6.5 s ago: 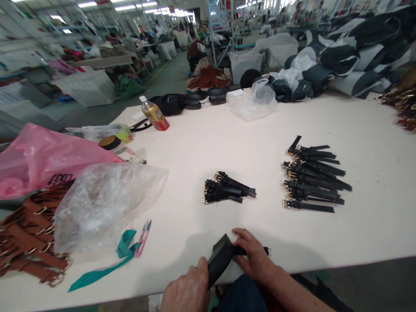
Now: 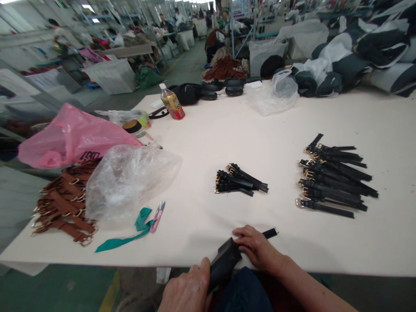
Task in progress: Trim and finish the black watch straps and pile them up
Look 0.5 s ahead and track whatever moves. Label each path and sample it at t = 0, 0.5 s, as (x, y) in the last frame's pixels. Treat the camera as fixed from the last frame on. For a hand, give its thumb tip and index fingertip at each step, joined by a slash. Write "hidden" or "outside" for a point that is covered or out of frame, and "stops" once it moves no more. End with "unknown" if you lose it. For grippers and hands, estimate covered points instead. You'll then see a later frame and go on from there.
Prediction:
black handheld trimming tool with hose: (223, 263) (208, 264)
left hand: (198, 292)/(206, 268) (185, 292)/(192, 264)

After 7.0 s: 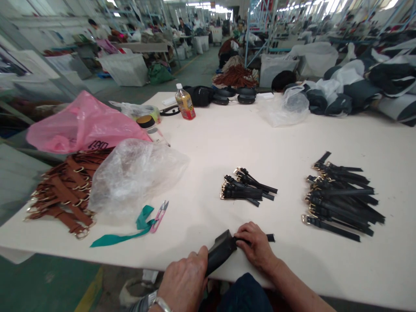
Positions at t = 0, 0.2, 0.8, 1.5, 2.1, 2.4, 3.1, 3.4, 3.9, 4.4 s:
black handheld trimming tool with hose: (220, 252) (218, 253) (220, 253) (200, 256) (202, 257) (208, 254) (225, 250) (221, 253) (223, 251) (226, 240)
black watch strap with gold buckle: (251, 239) (252, 240) (251, 240) (244, 244) (237, 248) (229, 241) (239, 239) (237, 237) (239, 237) (242, 233)
left hand: (198, 275)/(205, 255) (196, 278)/(203, 254) (198, 273)/(205, 252) (185, 278)/(184, 265) (187, 280)/(187, 268) (193, 278)/(192, 263) (208, 272)/(209, 250) (204, 276)/(205, 253) (206, 269)/(207, 249) (213, 259)/(212, 246)
right hand: (239, 241)/(235, 238) (240, 240)/(235, 238) (241, 240)/(235, 237) (240, 245)/(234, 233) (243, 231)/(233, 225) (242, 234)/(235, 232) (247, 235)/(239, 235) (242, 240)/(239, 236) (246, 235)/(241, 235) (250, 237)/(241, 219)

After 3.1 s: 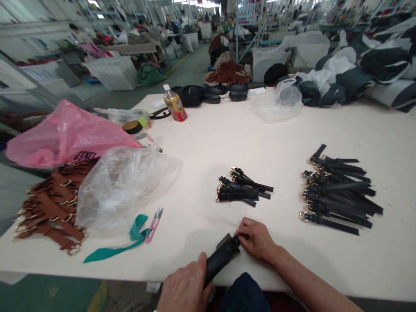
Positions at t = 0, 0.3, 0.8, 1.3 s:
black handheld trimming tool with hose: (220, 257) (217, 260) (219, 258) (222, 246)
left hand: (203, 283)/(204, 258) (198, 287)/(201, 262) (201, 279)/(202, 257) (208, 269)/(207, 253)
right hand: (244, 239)/(236, 239) (238, 244)/(235, 240) (242, 238)/(238, 239) (247, 240)/(237, 222)

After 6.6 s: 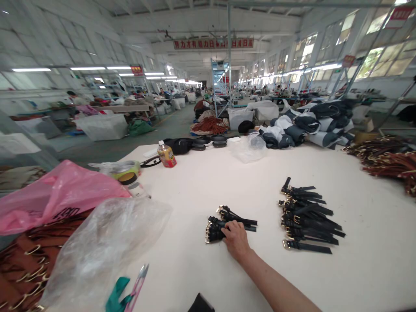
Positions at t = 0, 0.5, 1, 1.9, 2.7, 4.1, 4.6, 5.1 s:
black handheld trimming tool with hose: hidden hidden outside (208, 297) (195, 310) (218, 288) (219, 280) (215, 286)
black watch strap with gold buckle: hidden (234, 296) (241, 293) (242, 299) (221, 288) (232, 284) stops

